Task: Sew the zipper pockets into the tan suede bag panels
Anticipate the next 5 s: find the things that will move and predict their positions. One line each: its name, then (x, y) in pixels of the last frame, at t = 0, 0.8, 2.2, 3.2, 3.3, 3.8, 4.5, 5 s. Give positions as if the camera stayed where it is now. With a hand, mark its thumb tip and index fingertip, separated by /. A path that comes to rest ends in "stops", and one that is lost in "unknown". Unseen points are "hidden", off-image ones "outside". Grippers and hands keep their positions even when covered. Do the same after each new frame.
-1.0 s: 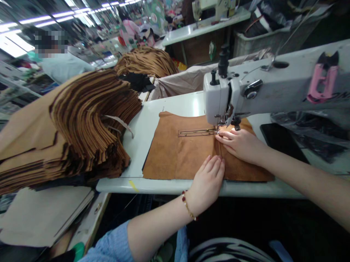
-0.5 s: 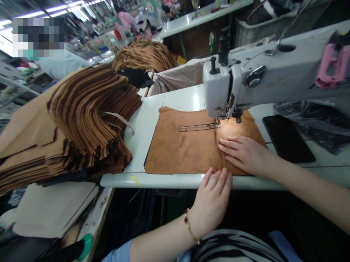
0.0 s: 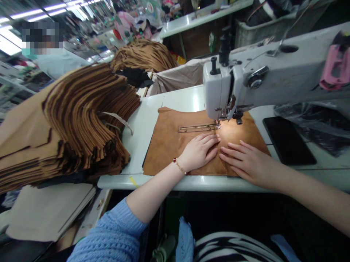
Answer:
left hand: (218, 150)/(222, 141) (219, 150)/(222, 137) (216, 165)/(225, 156) stops
right hand: (233, 166)/(220, 156) (235, 167)/(220, 158) (245, 178)/(231, 173) (333, 114)/(331, 119) (319, 116)/(316, 116) (306, 114)/(306, 120) (340, 117)/(338, 121) (336, 120)/(336, 122)

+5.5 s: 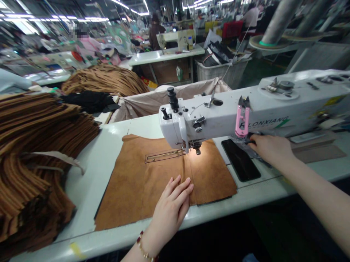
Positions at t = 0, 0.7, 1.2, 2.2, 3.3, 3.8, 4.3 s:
tan suede panel with zipper pocket: (168, 176) (171, 172) stops
small black label: (249, 140) (215, 172) (201, 187) (194, 180) stops
left hand: (186, 198)/(195, 186) (186, 197)/(192, 191) (183, 199)/(190, 194) (181, 196)/(189, 185) (191, 191)/(193, 182) (193, 191)/(194, 183) (193, 202)/(196, 187)
right hand: (250, 142)/(253, 143) (220, 178)/(224, 183) (210, 189)/(201, 187) (203, 191)/(194, 185) (206, 191)/(196, 186) (207, 191)/(196, 185) (210, 189)/(198, 185)

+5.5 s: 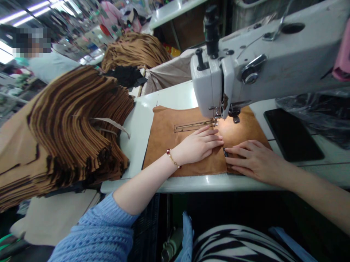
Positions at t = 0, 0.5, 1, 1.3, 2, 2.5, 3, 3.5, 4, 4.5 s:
left hand: (214, 148)/(225, 144) (213, 169)/(224, 158) (214, 171)/(224, 160) (214, 171)/(223, 160) (213, 170)/(224, 159) (214, 170)/(224, 158) (217, 168)/(226, 157) (215, 168)/(225, 155) stops
right hand: (235, 166)/(224, 160) (238, 168)/(224, 161) (237, 164)/(226, 157) (238, 164)/(225, 158) (239, 162)/(225, 154) stops

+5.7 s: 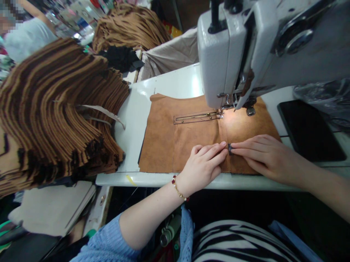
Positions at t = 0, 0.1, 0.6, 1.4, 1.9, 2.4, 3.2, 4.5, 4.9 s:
left hand: (219, 164)/(230, 152) (220, 165)/(230, 152) (213, 145)/(224, 142) (221, 143)/(226, 138) (220, 145)/(228, 135) (217, 153)/(229, 144) (227, 160)/(228, 145) (228, 163)/(227, 147) (228, 163)/(227, 147)
right hand: (247, 159)/(231, 151) (247, 159)/(230, 149) (244, 161)/(227, 152) (246, 160)/(227, 153) (247, 160)/(227, 153) (240, 167)/(227, 154) (241, 184)/(228, 173) (248, 162)/(231, 154) (250, 160)/(234, 153)

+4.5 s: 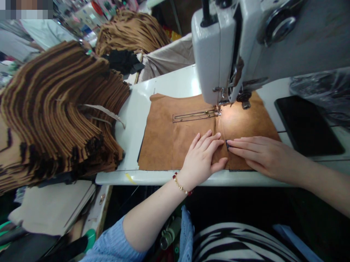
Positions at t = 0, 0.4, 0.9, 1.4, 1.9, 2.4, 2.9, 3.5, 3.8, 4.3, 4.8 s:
tan suede panel with zipper pocket: (202, 130) (202, 130) (202, 130) (202, 130) (201, 131) (200, 131) (199, 131) (199, 127) (198, 122) (197, 115) (196, 109)
left hand: (226, 159)/(225, 143) (226, 160)/(225, 143) (226, 159)/(226, 142) (226, 160)/(224, 141) (226, 159)/(224, 142) (226, 159)/(224, 142) (226, 160)/(225, 143) (224, 155)/(224, 137) (224, 149)/(222, 133) (222, 138)/(220, 124) (220, 131)/(219, 121)
right hand: (246, 158)/(229, 150) (248, 156)/(232, 149) (245, 157)/(229, 149) (245, 157)/(230, 149) (246, 156)/(230, 148) (238, 146)/(226, 133) (235, 145)/(222, 132) (233, 142)/(223, 127) (232, 136)/(224, 121) (229, 126)/(223, 112) (229, 120)/(223, 112)

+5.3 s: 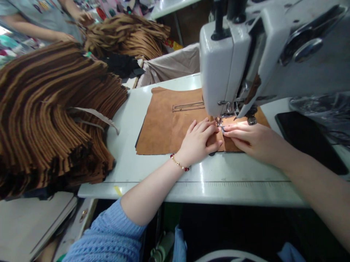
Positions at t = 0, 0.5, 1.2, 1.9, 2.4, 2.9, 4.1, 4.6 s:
tan suede panel with zipper pocket: (198, 119) (197, 119) (196, 119) (198, 118) (197, 118) (197, 118) (193, 107) (192, 102)
left hand: (222, 143)/(219, 133) (221, 143)/(220, 133) (221, 143)/(219, 133) (221, 142)/(219, 133) (221, 144)/(220, 133) (218, 147)/(221, 139) (214, 130)/(215, 122) (214, 123)/(212, 118)

